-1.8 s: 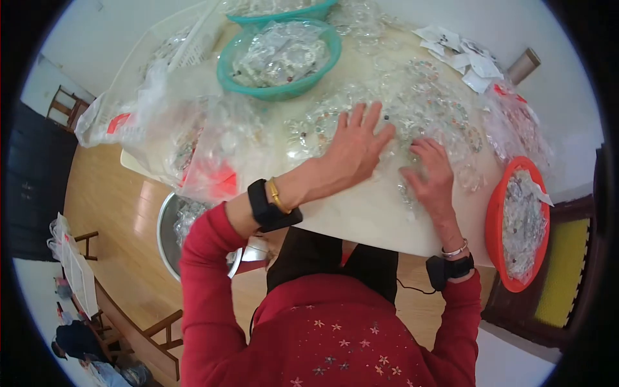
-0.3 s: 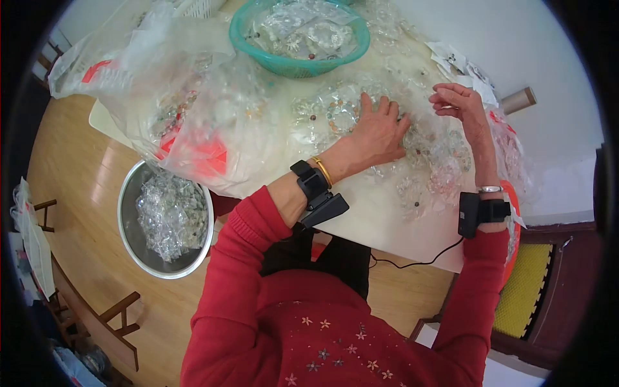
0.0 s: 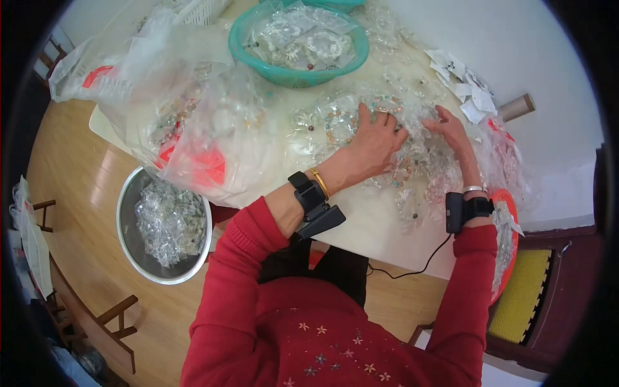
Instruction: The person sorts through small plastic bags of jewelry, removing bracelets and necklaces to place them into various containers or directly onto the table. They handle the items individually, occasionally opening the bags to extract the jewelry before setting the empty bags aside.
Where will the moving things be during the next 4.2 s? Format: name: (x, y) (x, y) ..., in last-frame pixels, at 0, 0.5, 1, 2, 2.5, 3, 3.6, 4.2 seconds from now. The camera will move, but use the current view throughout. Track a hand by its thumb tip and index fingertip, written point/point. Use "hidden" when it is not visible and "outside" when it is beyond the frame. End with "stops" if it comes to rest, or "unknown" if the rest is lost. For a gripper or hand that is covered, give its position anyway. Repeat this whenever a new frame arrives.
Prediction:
clear bead bracelet in small bag: hidden (425, 132) (429, 122) (412, 118) (413, 126) (414, 123) (416, 127) (415, 128)
left hand: (397, 158)/(400, 131) (390, 158)/(397, 131) (391, 159)/(392, 136) (394, 157)/(401, 123) (395, 158)/(390, 135) (393, 161)/(383, 142) (396, 159)/(395, 128) (397, 162)/(389, 136)
right hand: (428, 117)/(435, 110) (431, 120)/(439, 124) (446, 120)/(444, 112) (414, 117)/(419, 110) (423, 119)/(427, 116) (421, 118)/(425, 115) (427, 122)/(428, 119) (426, 123)/(427, 119)

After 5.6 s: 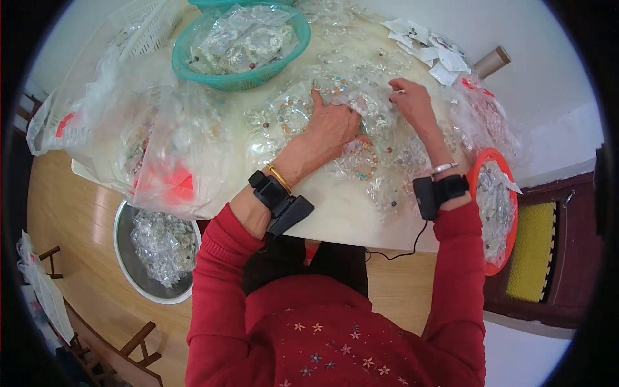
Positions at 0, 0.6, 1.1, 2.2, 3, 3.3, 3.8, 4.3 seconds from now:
clear bead bracelet in small bag: (372, 104) (372, 104) (364, 110) (367, 108) (359, 108) (373, 107) (365, 100) (368, 103)
left hand: (367, 140)/(351, 116) (365, 137)/(347, 122) (351, 109)/(353, 100) (359, 100)/(363, 82) (355, 89)/(355, 73) (366, 113)/(368, 95) (363, 109)/(365, 94) (368, 109)/(371, 99)
right hand: (398, 92)/(395, 83) (402, 103)/(400, 95) (378, 110)/(380, 95) (391, 107)/(391, 79) (374, 111)/(369, 105) (384, 103)/(382, 97) (376, 105)/(375, 98) (375, 115)/(372, 108)

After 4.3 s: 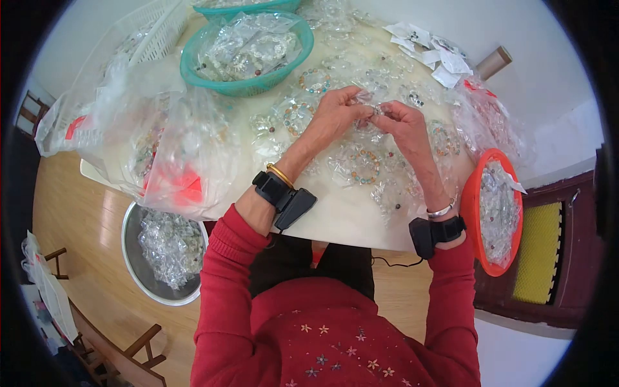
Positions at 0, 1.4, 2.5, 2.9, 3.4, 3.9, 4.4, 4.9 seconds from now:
clear bead bracelet in small bag: (370, 106) (380, 113) (384, 105) (373, 93) (370, 60) (349, 21) hidden hidden
clear bead bracelet in small bag: hidden hidden hidden hidden hidden hidden (344, 84) (379, 96)
left hand: (370, 112)/(374, 102) (372, 116)/(363, 122) (365, 107)/(360, 114) (364, 95)/(364, 104) (360, 47)/(361, 57) (357, 43)/(350, 37) (348, 72)/(334, 61) (385, 71)/(381, 77)
right hand: (377, 119)/(375, 112) (388, 103)/(386, 103) (413, 94)/(412, 91) (386, 105)/(384, 105) (405, 99)/(399, 106) (404, 100)/(398, 105) (404, 99)/(398, 106) (395, 106)/(385, 105)

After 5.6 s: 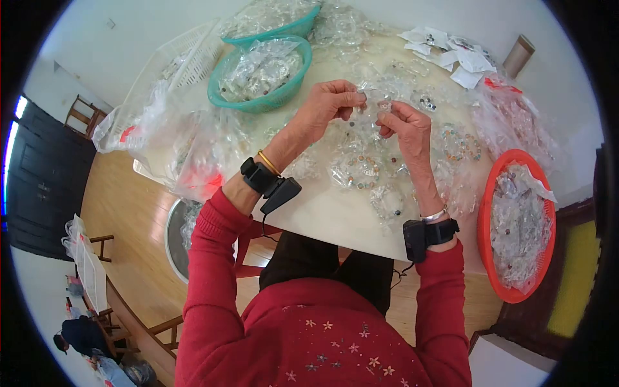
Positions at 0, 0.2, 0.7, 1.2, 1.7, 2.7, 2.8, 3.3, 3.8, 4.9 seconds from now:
clear bead bracelet in small bag: (370, 108) (359, 100) (385, 96) (376, 105) (365, 111) (365, 111) (365, 111) hidden hidden hidden
bagged bracelet with dark bead: (389, 202) (389, 202) (389, 202) (389, 202) (393, 216) (405, 191) (400, 152) (391, 117) stops
left hand: (360, 94)/(361, 97) (356, 73)/(351, 80) (390, 88)/(380, 71) (370, 94)/(365, 88) (382, 223)/(395, 193) (392, 187)/(395, 176) (389, 156)/(386, 151) (379, 106)/(384, 117) (380, 109)/(383, 114) (381, 112)/(382, 110)
right hand: (383, 112)/(380, 107) (398, 105)/(397, 98) (432, 101)/(430, 96) (428, 102)/(426, 98) (429, 102)/(427, 98) (425, 100)/(420, 97) (419, 99)/(413, 97) (396, 103)/(395, 112) (398, 104)/(397, 111) (395, 109)/(394, 108)

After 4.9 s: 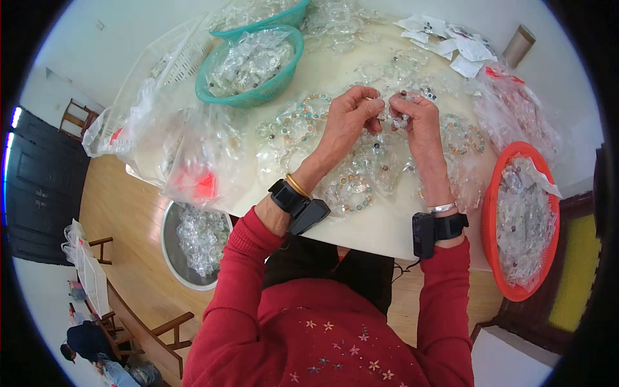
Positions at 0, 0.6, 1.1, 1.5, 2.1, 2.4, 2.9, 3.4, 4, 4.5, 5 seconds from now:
bagged bracelet with dark bead: (393, 111) (393, 112) (393, 113) (393, 113) (393, 112) (420, 97) (409, 110) (410, 104) (393, 110) (354, 22) hidden
left hand: (379, 102)/(380, 100) (381, 104)/(380, 107) (380, 106)/(379, 108) (379, 105)/(379, 109) (374, 99)/(375, 104) (421, 129)/(427, 128) (362, 276)/(373, 269) (449, 178)/(442, 174) (389, 99)/(392, 103) (360, 21)/(362, 24) (439, 114)/(438, 111)
right hand: (395, 99)/(394, 98) (395, 101)/(394, 100) (394, 103)/(392, 98) (394, 102)/(393, 100) (398, 99)/(397, 98) (407, 94)/(406, 96) (405, 94)/(402, 103) (415, 88)/(407, 92) (413, 85)/(399, 93) (448, 89)/(433, 89) (460, 91)/(444, 93)

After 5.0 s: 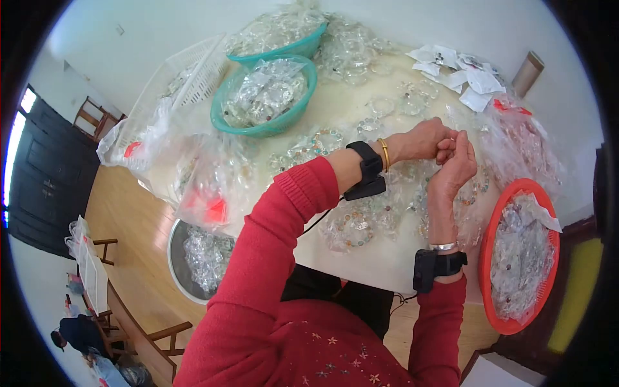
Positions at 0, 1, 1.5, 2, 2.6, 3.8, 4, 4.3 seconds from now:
clear bracelet in plastic pouch: hidden (346, 59) (402, 70) (440, 81) (452, 130) (438, 147) (440, 152) (440, 152)
left hand: (444, 153)/(443, 149) (343, 64)/(337, 60) (392, 53)/(405, 58) (429, 69)/(439, 77) (446, 115)/(446, 122) (423, 155)/(430, 143) (421, 155)/(428, 146) (423, 164)/(427, 151)
right hand: (465, 132)/(449, 134) (393, 145)/(395, 143) (393, 149)/(395, 146) (394, 149)/(395, 146) (393, 149)/(396, 147) (388, 150)/(390, 137) (379, 158)/(382, 144) (378, 157)/(382, 139)

